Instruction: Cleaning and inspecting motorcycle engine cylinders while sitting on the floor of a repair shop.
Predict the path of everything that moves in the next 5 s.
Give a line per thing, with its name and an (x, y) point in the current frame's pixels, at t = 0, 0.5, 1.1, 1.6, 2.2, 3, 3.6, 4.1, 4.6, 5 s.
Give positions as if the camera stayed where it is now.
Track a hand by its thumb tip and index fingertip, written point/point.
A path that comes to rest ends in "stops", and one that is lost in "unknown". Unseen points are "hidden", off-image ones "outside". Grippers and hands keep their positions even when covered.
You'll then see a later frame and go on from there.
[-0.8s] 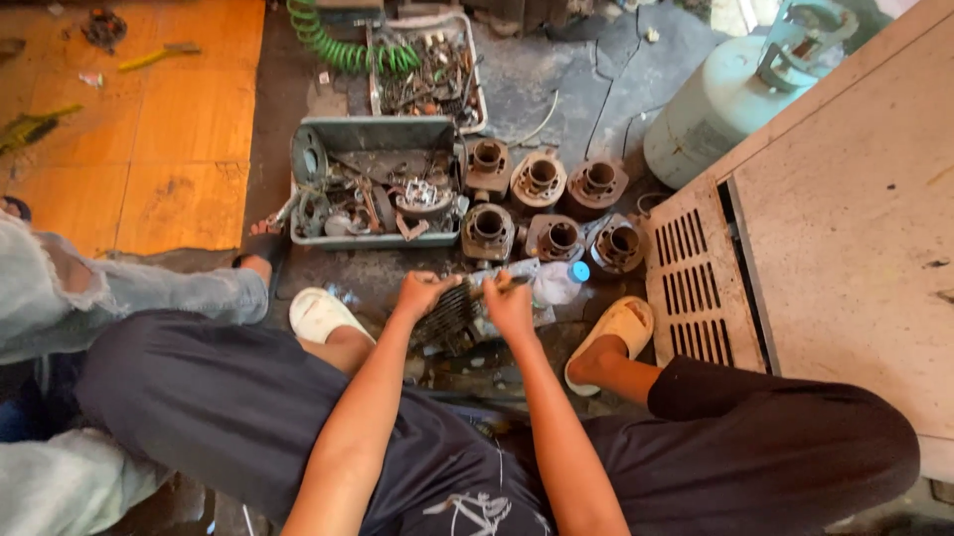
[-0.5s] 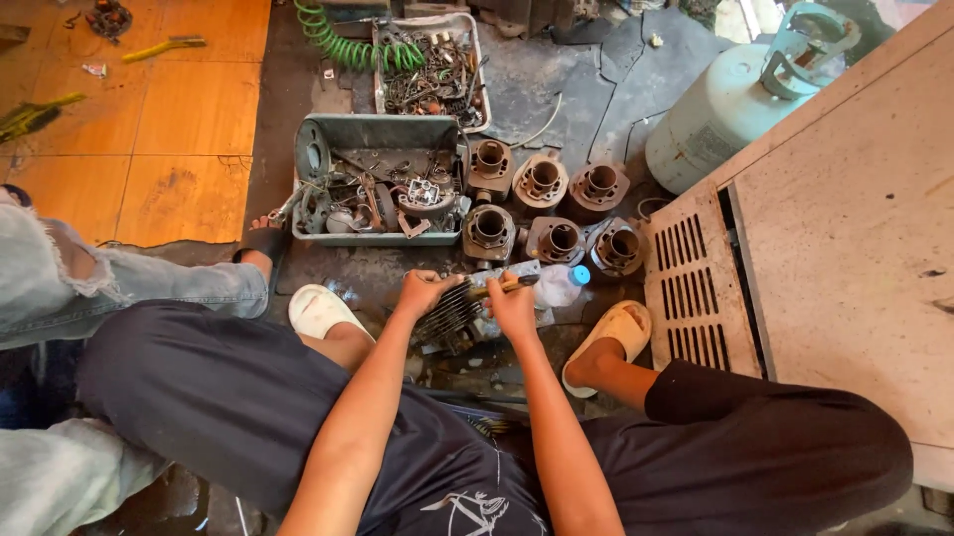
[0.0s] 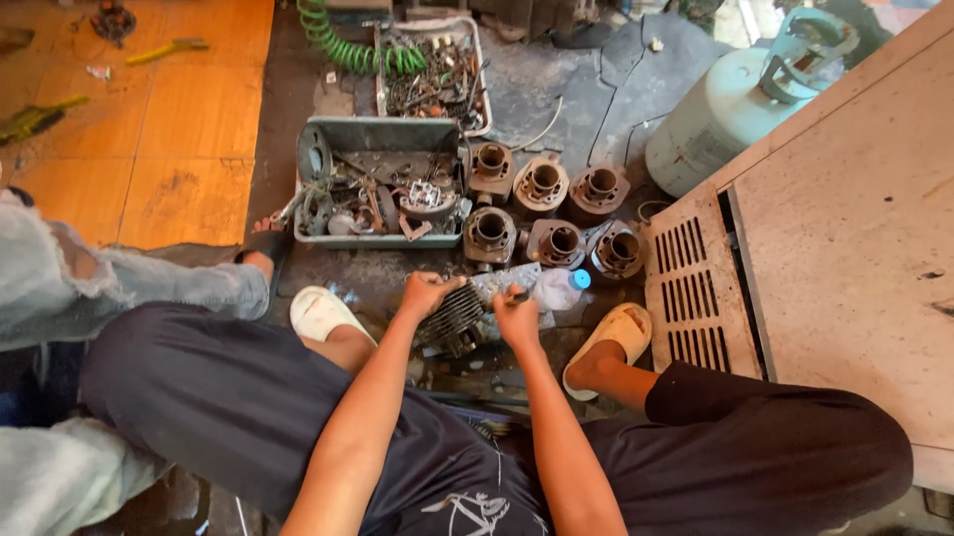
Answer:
left hand: (460, 279)/(440, 295) (460, 280)/(440, 294) (460, 279)/(441, 294) (461, 281)/(443, 293) (468, 279)/(450, 292) (451, 260)/(450, 291) (439, 255)/(443, 287) stops
right hand: (501, 292)/(505, 302) (495, 294)/(493, 295) (494, 293)/(491, 297) (488, 292)/(483, 297) (477, 283)/(476, 280) (496, 284)/(495, 284) (488, 285)/(487, 286) (470, 285)/(469, 283) (483, 285)/(479, 287) (471, 291)/(467, 292)

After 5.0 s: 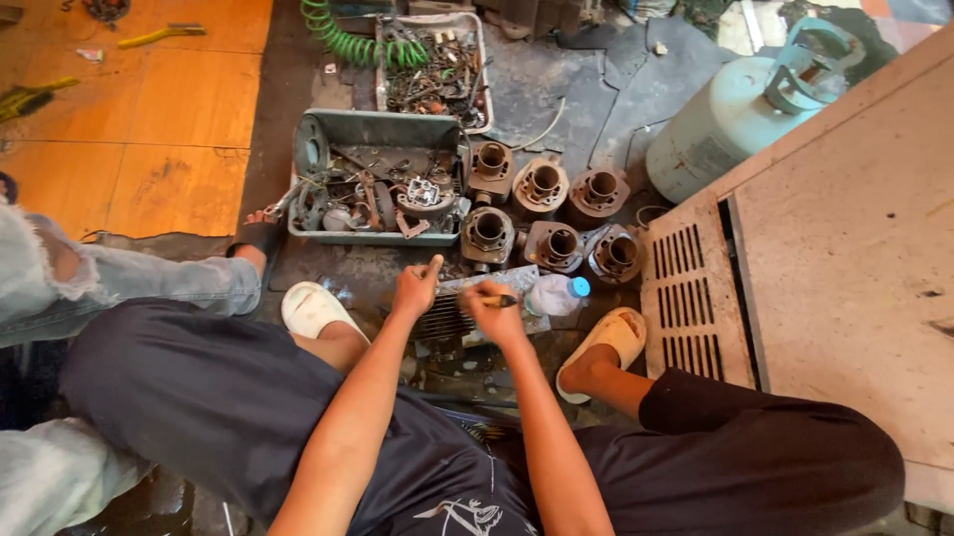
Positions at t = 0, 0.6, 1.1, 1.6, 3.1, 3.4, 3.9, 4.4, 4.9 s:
dark finned engine cylinder: (446, 317) (449, 318) (450, 313) (451, 315) (447, 319) (469, 287) (461, 306) (460, 304) (451, 312)
small wooden-handled brush: (490, 301) (500, 305) (503, 302) (500, 307) (489, 319) (514, 310) (507, 318) (507, 299) (498, 293)
left hand: (442, 260)/(440, 290) (440, 266)/(434, 293) (443, 273)/(437, 292) (439, 270)/(434, 291) (439, 271)/(430, 294) (452, 256)/(448, 277) (458, 266)/(450, 290) (458, 270)/(446, 301) (461, 279)/(436, 298)
right hand: (470, 294)/(466, 295) (482, 302)/(481, 302) (475, 307)/(473, 308) (484, 310)/(484, 310) (490, 303)/(484, 314) (509, 286)/(497, 297) (507, 298)/(497, 316) (490, 283)/(496, 296) (479, 288)/(484, 300)

